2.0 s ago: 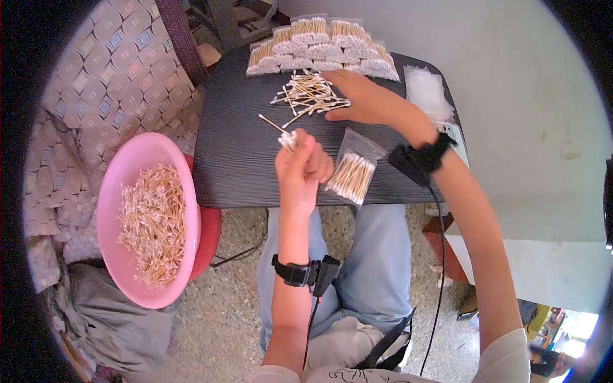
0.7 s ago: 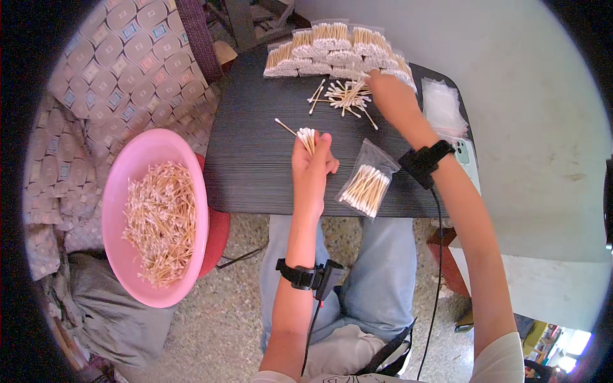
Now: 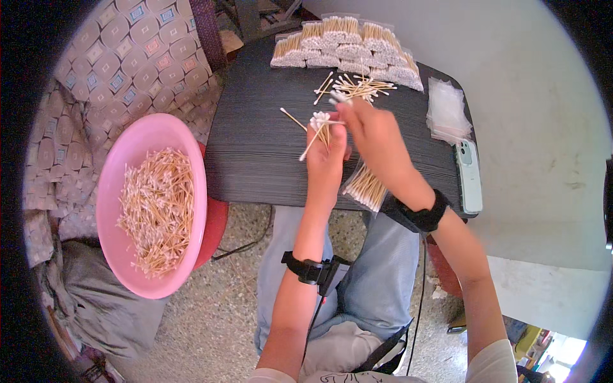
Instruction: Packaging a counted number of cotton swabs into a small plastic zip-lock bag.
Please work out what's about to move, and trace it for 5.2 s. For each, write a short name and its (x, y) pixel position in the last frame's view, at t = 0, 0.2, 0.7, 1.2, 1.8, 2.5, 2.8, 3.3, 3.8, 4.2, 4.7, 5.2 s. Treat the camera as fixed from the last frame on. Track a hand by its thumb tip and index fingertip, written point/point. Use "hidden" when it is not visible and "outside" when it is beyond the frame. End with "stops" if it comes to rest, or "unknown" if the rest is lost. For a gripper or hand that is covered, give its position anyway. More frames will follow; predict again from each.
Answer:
bundle of wooden cotton swabs: (321, 127) (314, 125) (308, 128) (312, 126) (293, 128) (305, 126) (331, 136) (326, 133) (316, 134) (317, 142) (332, 135) (333, 142)
handful of wooden cotton swabs: (340, 100) (337, 113) (360, 100) (322, 98) (348, 179) (367, 145) (366, 122) (367, 101) (337, 109) (338, 114) (341, 113) hidden
left hand: (333, 123)/(336, 118) (308, 118)/(332, 120) (299, 120)/(323, 138) (316, 121)/(330, 125) (289, 124)/(311, 135) (308, 125)/(323, 137) (344, 135)/(346, 142) (330, 127)/(331, 132) (330, 132)/(328, 129) (325, 135)/(332, 123) (344, 139)/(344, 124) (352, 142)/(339, 122)
right hand: (344, 108)/(350, 115) (337, 123)/(344, 125) (354, 105)/(356, 118) (319, 108)/(332, 116) (343, 196)/(348, 174) (351, 157)/(350, 151) (355, 122)/(348, 125) (358, 98)/(337, 108) (325, 113)/(311, 101) (327, 123)/(321, 90) (324, 109)/(325, 72) (330, 109)/(310, 101)

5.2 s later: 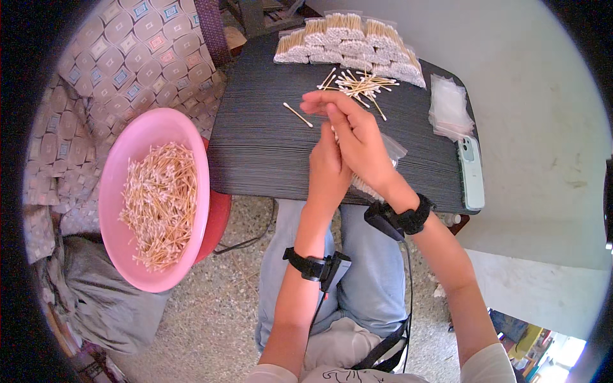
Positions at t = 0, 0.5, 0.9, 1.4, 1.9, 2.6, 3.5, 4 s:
small zip-lock bag of cotton swabs: (379, 165) (379, 165) (379, 165) (379, 165) (379, 165) (379, 165) (382, 163) (350, 163)
bundle of wooden cotton swabs: (335, 136) (337, 145) (338, 152) (344, 152) (351, 151) (381, 156) (419, 119) (387, 156)
left hand: (355, 137)/(342, 117) (346, 136)/(334, 119) (346, 145)/(341, 135) (354, 143)/(345, 130) (367, 152)/(342, 118) (373, 159)/(374, 137) (390, 175)/(369, 137) (362, 174)/(360, 145)
right hand: (333, 103)/(313, 95) (327, 111)/(309, 107) (327, 123)/(316, 113) (313, 140)/(316, 113) (333, 162)/(342, 129) (374, 154)/(380, 149) (425, 128)/(426, 134) (397, 162)/(399, 165)

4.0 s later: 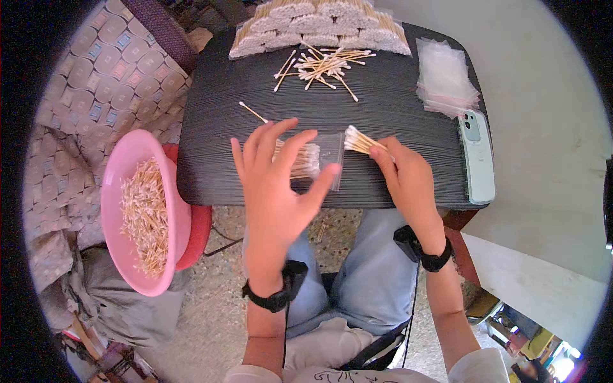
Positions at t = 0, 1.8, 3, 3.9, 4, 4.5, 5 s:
small zip-lock bag of cotton swabs: (306, 160) (292, 161) (282, 159) (281, 160) (282, 160) (286, 157) (287, 152)
bundle of wooden cotton swabs: (363, 142) (330, 147) (324, 141) hidden hidden hidden hidden
left hand: (325, 170)/(315, 137) (323, 156)/(319, 150) (316, 145)/(308, 125) (316, 158)/(313, 135) (313, 154)/(314, 133) (311, 148)/(313, 123) (315, 148)/(312, 121)
right hand: (374, 149)/(381, 151) (335, 137)/(346, 164) (323, 133)/(335, 117) (324, 150)/(320, 146) (326, 150)/(323, 147) (324, 150)/(328, 152) (326, 147)/(335, 149)

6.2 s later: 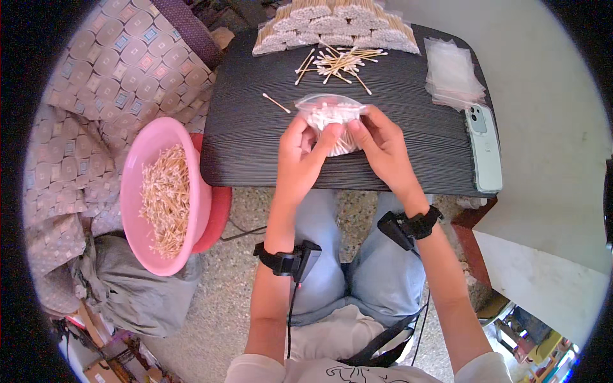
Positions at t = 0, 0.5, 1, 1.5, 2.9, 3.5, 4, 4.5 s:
small zip-lock bag of cotton swabs: (331, 124) (352, 126) (357, 125) (360, 137) (345, 142) (342, 136) (322, 127) (333, 114)
left hand: (341, 127)/(325, 99) (345, 134)/(335, 107) (354, 136)/(348, 112) (351, 127)/(353, 126) (329, 121)/(332, 115) (339, 124)/(349, 111) (288, 114)/(322, 106) (330, 126)/(326, 99)
right hand: (351, 125)/(348, 110) (363, 113)/(354, 109) (348, 131)/(354, 109) (353, 126)/(355, 117) (354, 119)/(349, 112) (349, 125)/(344, 118) (329, 149)/(334, 112) (346, 132)/(352, 108)

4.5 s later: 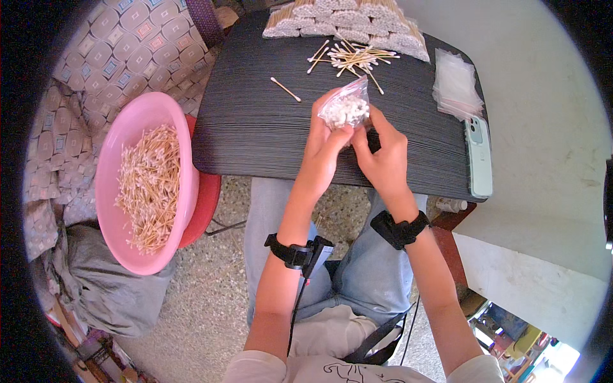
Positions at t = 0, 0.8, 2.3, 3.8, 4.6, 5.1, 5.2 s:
small zip-lock bag of cotton swabs: (345, 108) (341, 109) (337, 115) (351, 137) (351, 124) stops
left hand: (344, 120)/(339, 92) (344, 122)/(326, 95) (336, 117)/(335, 97) (355, 127)/(351, 117) (358, 125)/(342, 108) stops
right hand: (354, 128)/(363, 105) (353, 128)/(362, 100) (350, 123)/(354, 100) (369, 112)/(365, 121) (376, 76)/(376, 47) (372, 63)/(376, 61) (381, 57)/(384, 57)

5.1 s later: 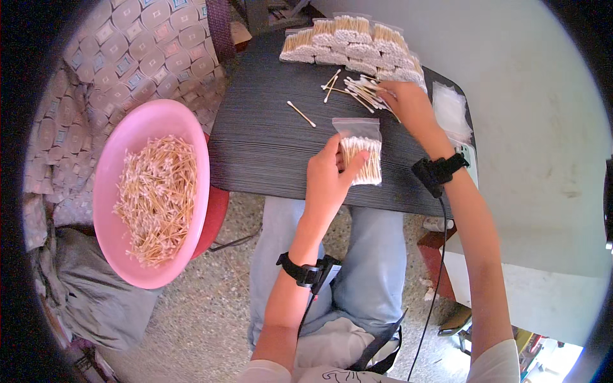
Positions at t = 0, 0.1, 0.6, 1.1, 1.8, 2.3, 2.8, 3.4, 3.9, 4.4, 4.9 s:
small zip-lock bag of cotton swabs: (359, 152) (359, 152) (351, 149) (348, 154) (341, 151) stops
small bunch of a few cotton swabs: (381, 90) (383, 83) (406, 91) (407, 95) (394, 142) (379, 189) (405, 196) (405, 174) (412, 178) (418, 169) (413, 173)
left hand: (366, 154)/(352, 136) (365, 154)/(352, 136) (353, 147)/(335, 128) (348, 152)/(331, 126) (380, 156)/(392, 181) (403, 184)/(409, 156) (400, 187)/(393, 180) (387, 176)/(388, 172) (396, 184)/(396, 177) (398, 184)/(402, 171) (398, 184)/(401, 173)
right hand: (379, 94)/(382, 92) (387, 89)/(389, 89) (412, 94)/(410, 100) (416, 105)/(407, 112) (368, 213)/(368, 217) (384, 185)/(378, 190) (404, 184)/(393, 198) (445, 164)/(420, 170) (427, 169)/(410, 152) (427, 169)/(418, 156) (422, 172)/(423, 155)

